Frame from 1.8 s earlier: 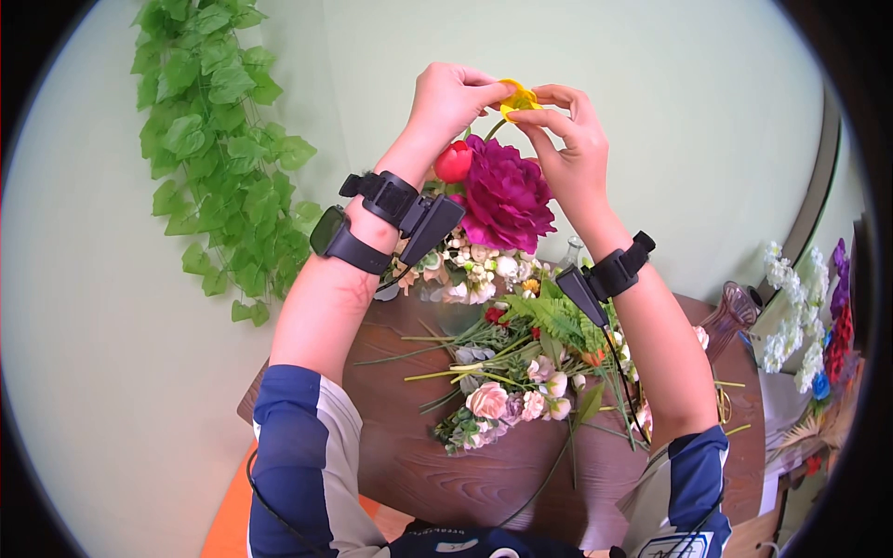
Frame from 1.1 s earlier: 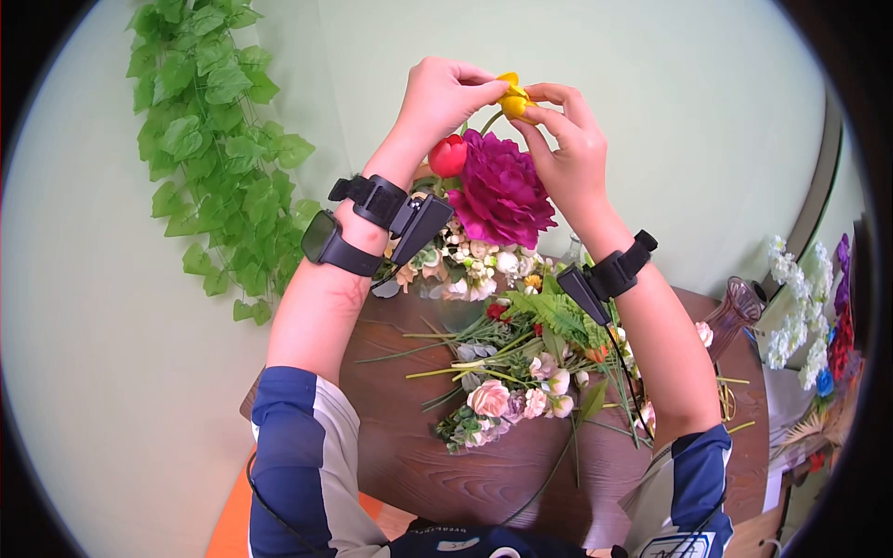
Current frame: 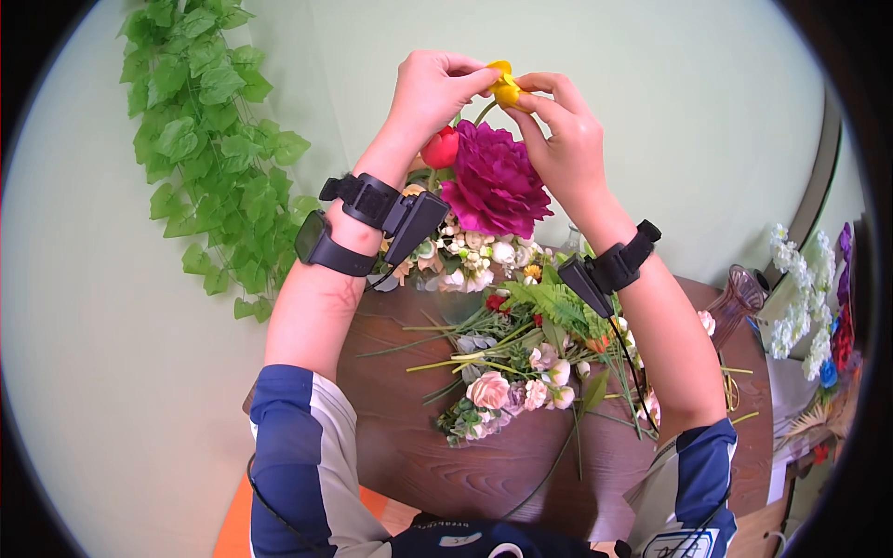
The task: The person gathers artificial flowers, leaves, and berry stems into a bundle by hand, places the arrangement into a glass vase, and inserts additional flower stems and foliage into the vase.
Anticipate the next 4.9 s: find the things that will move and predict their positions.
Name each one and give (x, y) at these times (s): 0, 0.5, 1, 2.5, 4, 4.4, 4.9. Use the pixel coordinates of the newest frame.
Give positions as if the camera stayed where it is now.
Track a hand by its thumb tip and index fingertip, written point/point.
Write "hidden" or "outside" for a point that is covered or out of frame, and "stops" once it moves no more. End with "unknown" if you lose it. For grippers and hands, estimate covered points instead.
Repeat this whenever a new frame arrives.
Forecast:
left hand: (495, 75)/(489, 76) (494, 79)/(488, 76) (498, 83)/(495, 90) (504, 89)/(499, 90) (351, 217)/(353, 222) (500, 404)/(474, 397) (543, 505)/(545, 477)
right hand: (516, 108)/(517, 98) (514, 106)/(512, 98) (516, 105)/(513, 101) (525, 109)/(524, 105) (622, 374)/(633, 350) (630, 467)/(640, 451) (630, 430)/(638, 433)

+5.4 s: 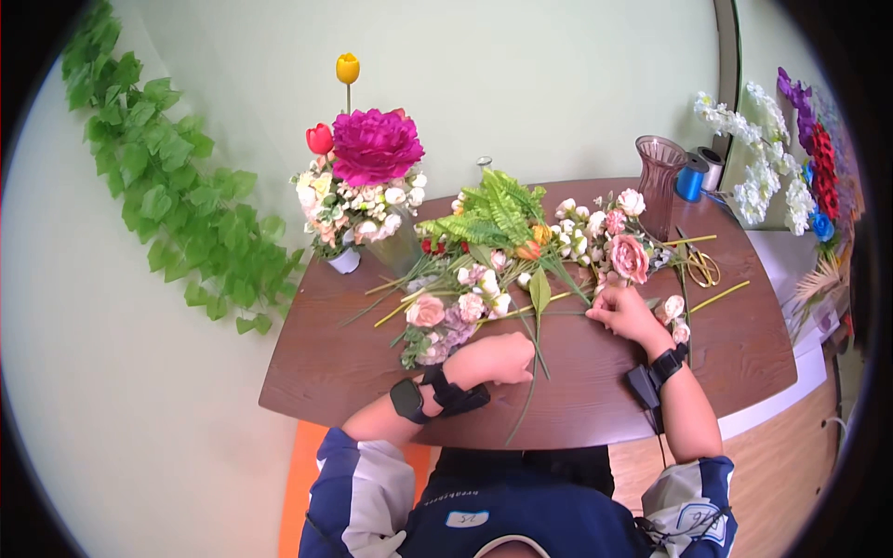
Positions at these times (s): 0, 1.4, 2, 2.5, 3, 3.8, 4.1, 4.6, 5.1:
fern bunch with yellow flower: (495, 218) (609, 157) (566, 215) (562, 215) (577, 213) (560, 198) (541, 189) (543, 196) (545, 219)
long-stemmed red flower: hidden (560, 327) (560, 327) (560, 327) (563, 329) (583, 258) (579, 266) (554, 256) (554, 256)
left hand: (526, 378)/(508, 374) (552, 325)/(554, 329) (556, 337)/(562, 320) (557, 331)/(563, 326) (556, 332)/(563, 329) (547, 319)/(553, 314) (533, 305)/(542, 307) (534, 305)/(531, 308) (545, 317)/(540, 314)
right hand: (589, 315)/(599, 316) (596, 325)/(602, 320) (560, 360)/(555, 354) (564, 356)/(563, 346) (571, 350)/(573, 332) (601, 296)/(600, 296) (594, 305)/(595, 301) (580, 315)/(572, 289) (676, 256)/(682, 222)

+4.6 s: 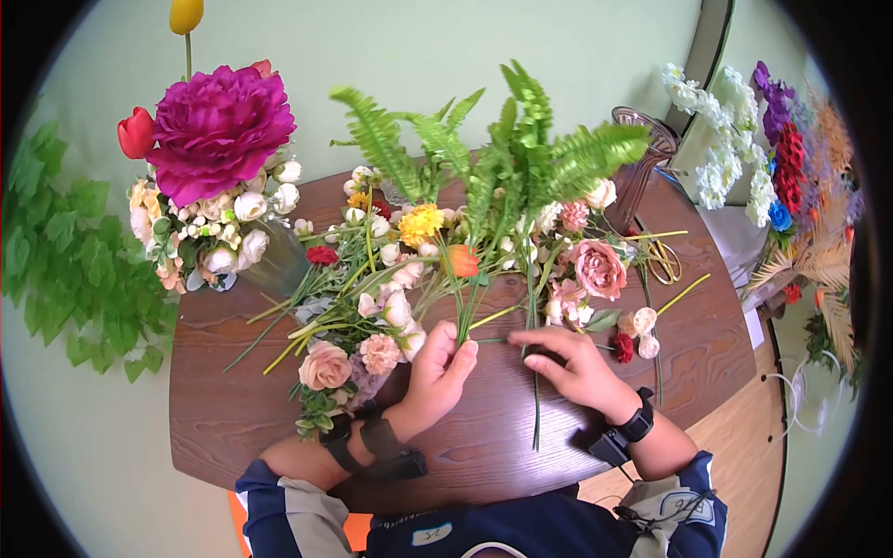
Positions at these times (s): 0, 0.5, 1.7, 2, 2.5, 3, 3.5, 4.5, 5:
fern bunch with yellow flower: (477, 179) (477, 209) (493, 174) (496, 175) (496, 215) (500, 215) (484, 90) (32, 394) (18, 341)
dusty pink rose bunch: (589, 255) (589, 255) (659, 270) (652, 271) (650, 262) (642, 269) (642, 280) stops
left hand: (474, 344)/(469, 347) (486, 349)/(479, 345) (474, 339)/(474, 325) (472, 336)/(474, 327) (473, 334)/(484, 343) (481, 345)/(490, 326) (414, 364)/(419, 337) (63, 328)/(63, 315) (59, 245)/(61, 230)
right hand: (536, 350)/(526, 317) (659, 270)/(674, 232) (685, 259)/(707, 245) (666, 263)/(685, 241) (673, 262)/(690, 239) (674, 286)/(679, 242) (652, 288)/(645, 263) (611, 331)/(594, 322) (345, 263)/(337, 228)

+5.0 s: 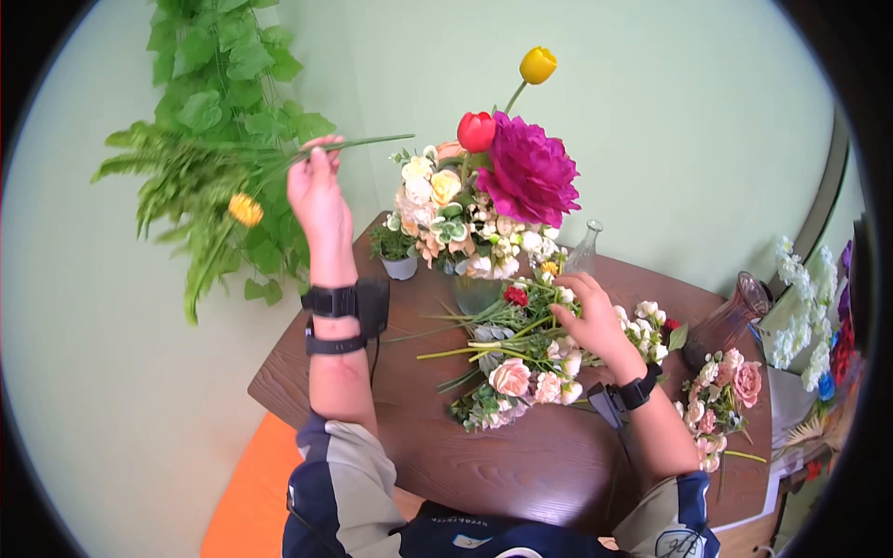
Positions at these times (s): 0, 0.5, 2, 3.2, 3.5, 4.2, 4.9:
fern bunch with yellow flower: (195, 181) (367, 44) (403, 92) (428, 97) stops
left hand: (316, 147)/(323, 137) (434, 112)/(441, 111) (435, 150)/(441, 136) (378, 66)/(420, 69) (411, 116)/(429, 110) (341, 173)/(355, 165) (481, 297)/(463, 268)
right hand: (557, 310)/(561, 285) (562, 320)/(564, 300) (566, 323)/(567, 308) (569, 322)/(570, 309) (569, 320)/(571, 309) (586, 308)/(589, 290) (533, 427)/(511, 375)

